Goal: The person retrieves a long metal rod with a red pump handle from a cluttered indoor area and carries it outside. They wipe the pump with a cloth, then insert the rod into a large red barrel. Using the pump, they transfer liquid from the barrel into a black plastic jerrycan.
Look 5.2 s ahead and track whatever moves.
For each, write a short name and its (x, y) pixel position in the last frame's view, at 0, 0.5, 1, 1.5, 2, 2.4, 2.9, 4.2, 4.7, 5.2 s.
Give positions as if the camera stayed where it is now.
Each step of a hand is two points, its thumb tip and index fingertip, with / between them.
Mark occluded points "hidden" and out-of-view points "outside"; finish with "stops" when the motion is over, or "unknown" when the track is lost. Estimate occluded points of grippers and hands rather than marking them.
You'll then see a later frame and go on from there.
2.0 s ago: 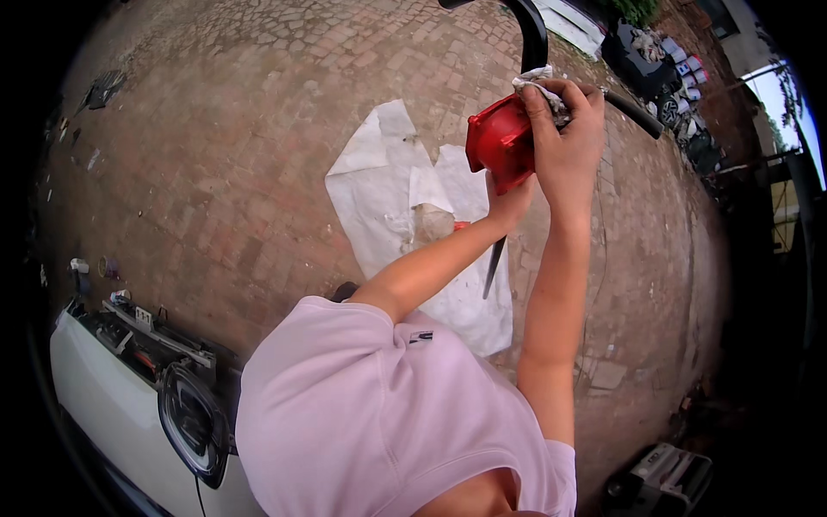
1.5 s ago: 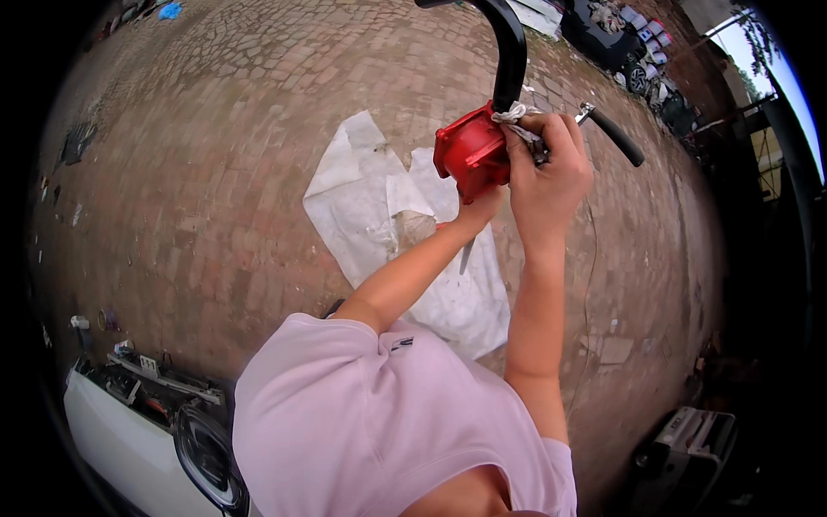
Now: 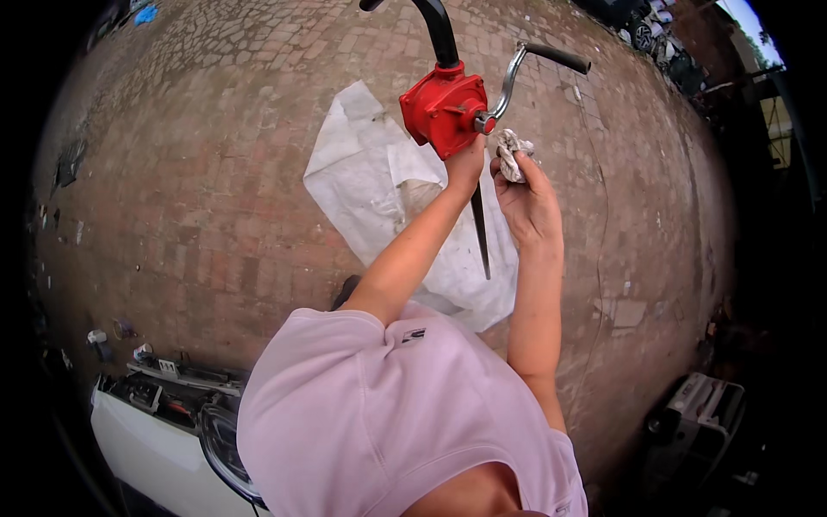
red rotary hand pump with long black pipe: (445, 110) (444, 123) (437, 133) (468, 145) (460, 145) (450, 142) (462, 144) (439, 118) (443, 124) (435, 128)
small dirty white rag: (512, 154) (473, 98) (446, 134) (517, 139) (657, 261) (599, 194) (639, 269) (586, 174) (556, 163) (550, 145)
left hand: (483, 125)/(477, 123) (483, 141)/(474, 130) (483, 153)/(469, 138) (501, 174)/(491, 164) (493, 177)/(487, 163) (491, 161)/(477, 164) (480, 178)/(481, 163) (474, 150)/(465, 146) (488, 159)/(478, 160) (478, 159)/(468, 157)
right hand: (521, 152)/(511, 146) (480, 110)/(482, 90) (462, 146)/(456, 120) (521, 148)/(520, 131) (635, 245)/(651, 221) (588, 200)/(585, 174) (629, 259)/(636, 242) (585, 161)/(589, 152) (542, 138)/(551, 133) (542, 125)/(550, 122)

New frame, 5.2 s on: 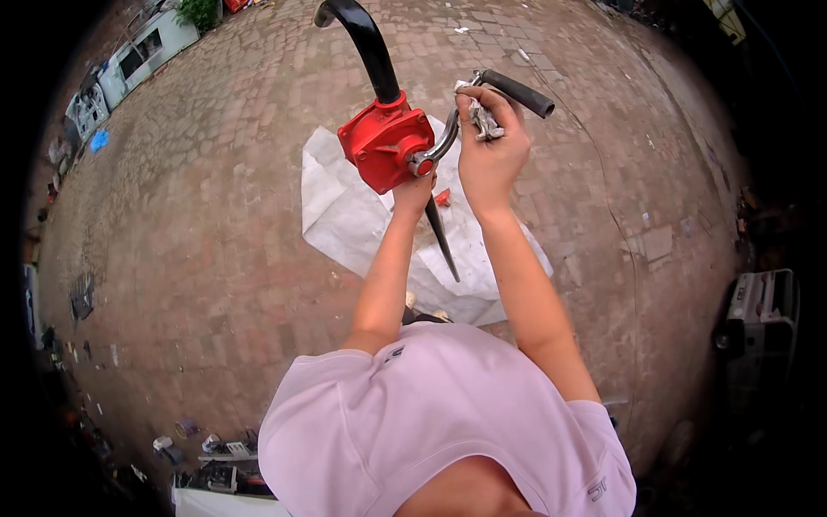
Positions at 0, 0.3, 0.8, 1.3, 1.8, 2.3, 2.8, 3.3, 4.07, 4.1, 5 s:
red rotary hand pump with long black pipe: (386, 145) (379, 141) (333, 144) (418, 139) (608, 276) (655, 324) (673, 345) (718, 386) hidden hidden hidden
small dirty white rag: (479, 115) (464, 166) hidden hidden hidden hidden hidden hidden hidden hidden hidden
left hand: (437, 157)/(427, 158) (429, 149)/(418, 150) (393, 148)/(382, 158) (454, 225)/(463, 201) (433, 209)/(440, 223) (570, 231)/(567, 230) (654, 317)/(651, 314) (692, 300)/(692, 293) (717, 426)/(716, 425) (716, 431)/(714, 431) (674, 513)/(673, 512)
right hand: (464, 100)/(470, 95) (441, 164)/(444, 154) (479, 206)/(493, 203) (438, 231)/(439, 245) (545, 349)/(536, 364) (610, 362)/(601, 377) (648, 382)/(640, 391) (700, 406)/(692, 411) outside outside unknown

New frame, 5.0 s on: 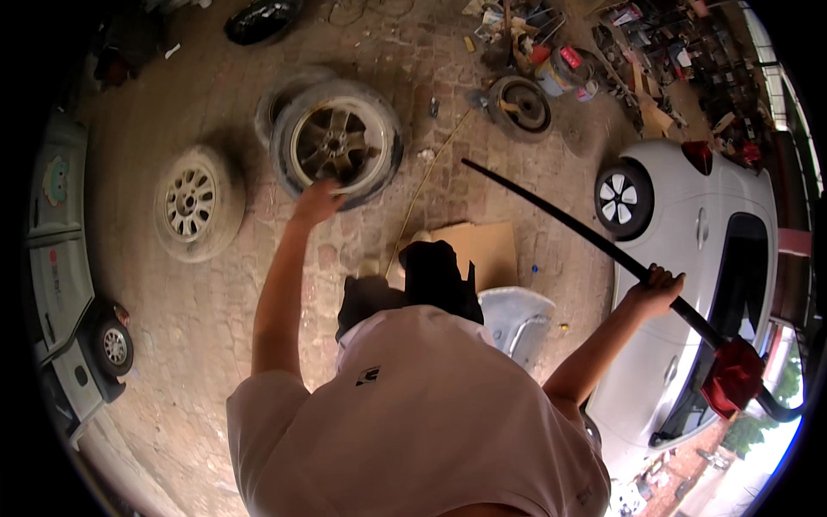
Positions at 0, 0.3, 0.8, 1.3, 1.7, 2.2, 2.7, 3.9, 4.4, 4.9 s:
red rotary hand pump with long black pipe: (733, 376) (737, 192) (663, 11) outside outside outside hidden hidden hidden hidden
left hand: (342, 195)/(336, 185) (544, 116)/(552, 86) outside outside outside outside outside unknown
right hand: (684, 275)/(668, 291) (665, 126)/(653, 139) outside outside outside outside unknown

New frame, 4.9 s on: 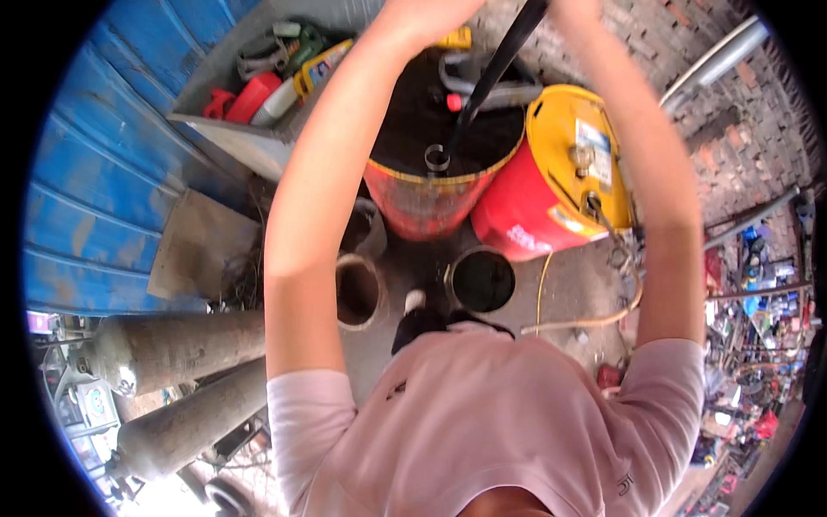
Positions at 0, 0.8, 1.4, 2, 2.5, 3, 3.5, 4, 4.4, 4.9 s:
red rotary hand pump with long black pipe: hidden (422, 20) (447, 75) (445, 115) (443, 128) (440, 124) (441, 125) (443, 120) (427, 125) (422, 123)
grimy metal pump with tan hose: (623, 255) (623, 255) (623, 255) (623, 255) (623, 255) (623, 255) (623, 255) (623, 255) (623, 255) (645, 268)
left hand: outside (447, 43)/(429, 28) (449, 103)/(436, 89) (443, 139)/(431, 120) (436, 142)/(430, 130) (430, 116)/(427, 126) (429, 116)/(431, 126) (461, 109)/(435, 77) (437, 100)/(429, 96) (428, 94)/(424, 93)
right hand: outside (421, 60)/(427, 74) (431, 111)/(446, 110) (441, 140)/(448, 128) (437, 150)/(443, 137) (452, 160)/(462, 144) (502, 141)/(489, 137) (457, 140)/(450, 141) (600, 248)/(592, 263) (650, 264)/(644, 276)

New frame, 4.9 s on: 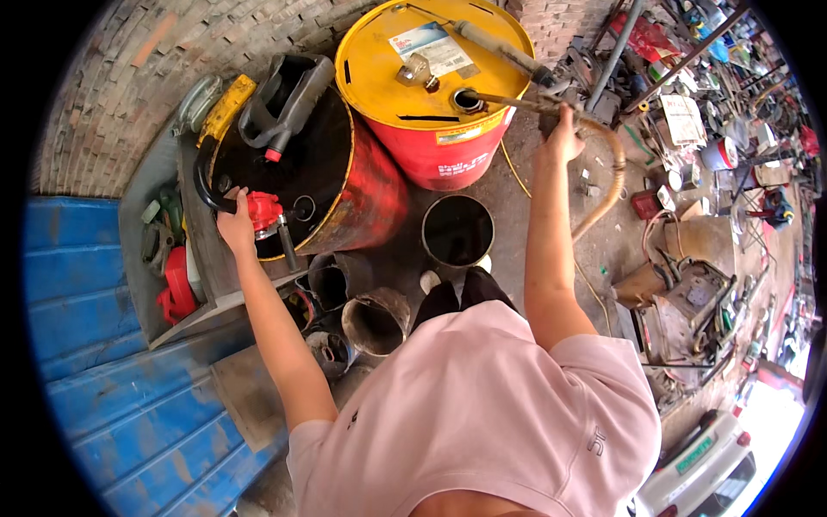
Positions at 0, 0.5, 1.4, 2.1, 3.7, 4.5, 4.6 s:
red rotary hand pump with long black pipe: (261, 211) (250, 217) (207, 211) (240, 216) (255, 211) stops
grimy metal pump with tan hose: (554, 120) (627, 213) (559, 325) (574, 334) hidden hidden hidden
black plastic jerrycan with cut-open side: (286, 101) (286, 101) (286, 101) (286, 101) (286, 103) (297, 83) (299, 84)
left hand: (240, 192)/(240, 190) (233, 199)/(229, 206) (191, 188)/(183, 195) (217, 197)/(211, 207) (244, 202)/(237, 197) stops
right hand: (563, 106)/(570, 118) (645, 208)/(637, 202) (566, 328)/(562, 326) (535, 304)/(538, 308) (308, 68)/(339, 65) (340, 53)/(355, 57) (343, 53)/(359, 57)

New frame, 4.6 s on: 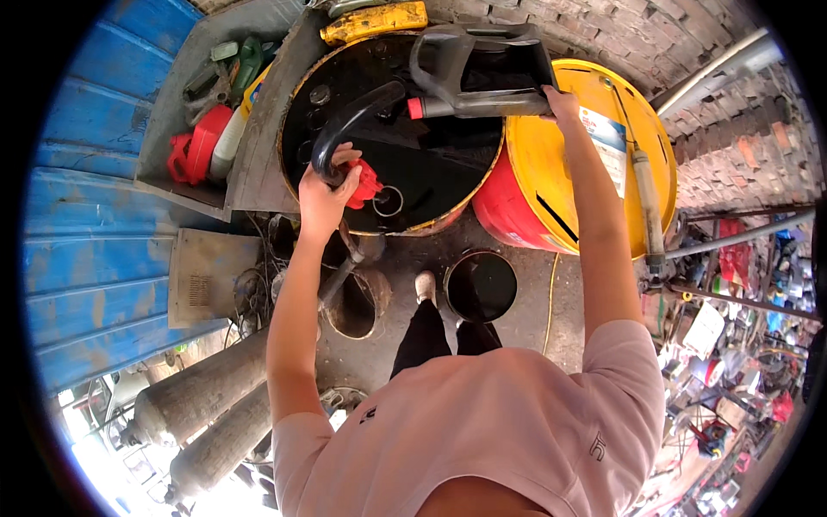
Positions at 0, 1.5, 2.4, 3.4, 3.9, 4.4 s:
red rotary hand pump with long black pipe: (362, 184) (348, 203) stops
black plastic jerrycan with cut-open side: (482, 72) (515, 82) (667, 281) (636, 322) (638, 327) (629, 322)
small red screw cap: (415, 109) (414, 79) (619, 210) (614, 251) (626, 258) (615, 244)
left hand: (355, 168)/(355, 156) (432, 295)/(394, 262) (607, 194)/(614, 181) (626, 231)/(616, 224) (622, 239)/(624, 241) (614, 228)/(606, 231)
right hand: (542, 86)/(547, 98) (564, 117)/(556, 120) (655, 326)/(646, 316) (605, 360)/(599, 356) (600, 363)/(594, 358) (593, 362)/(587, 355)

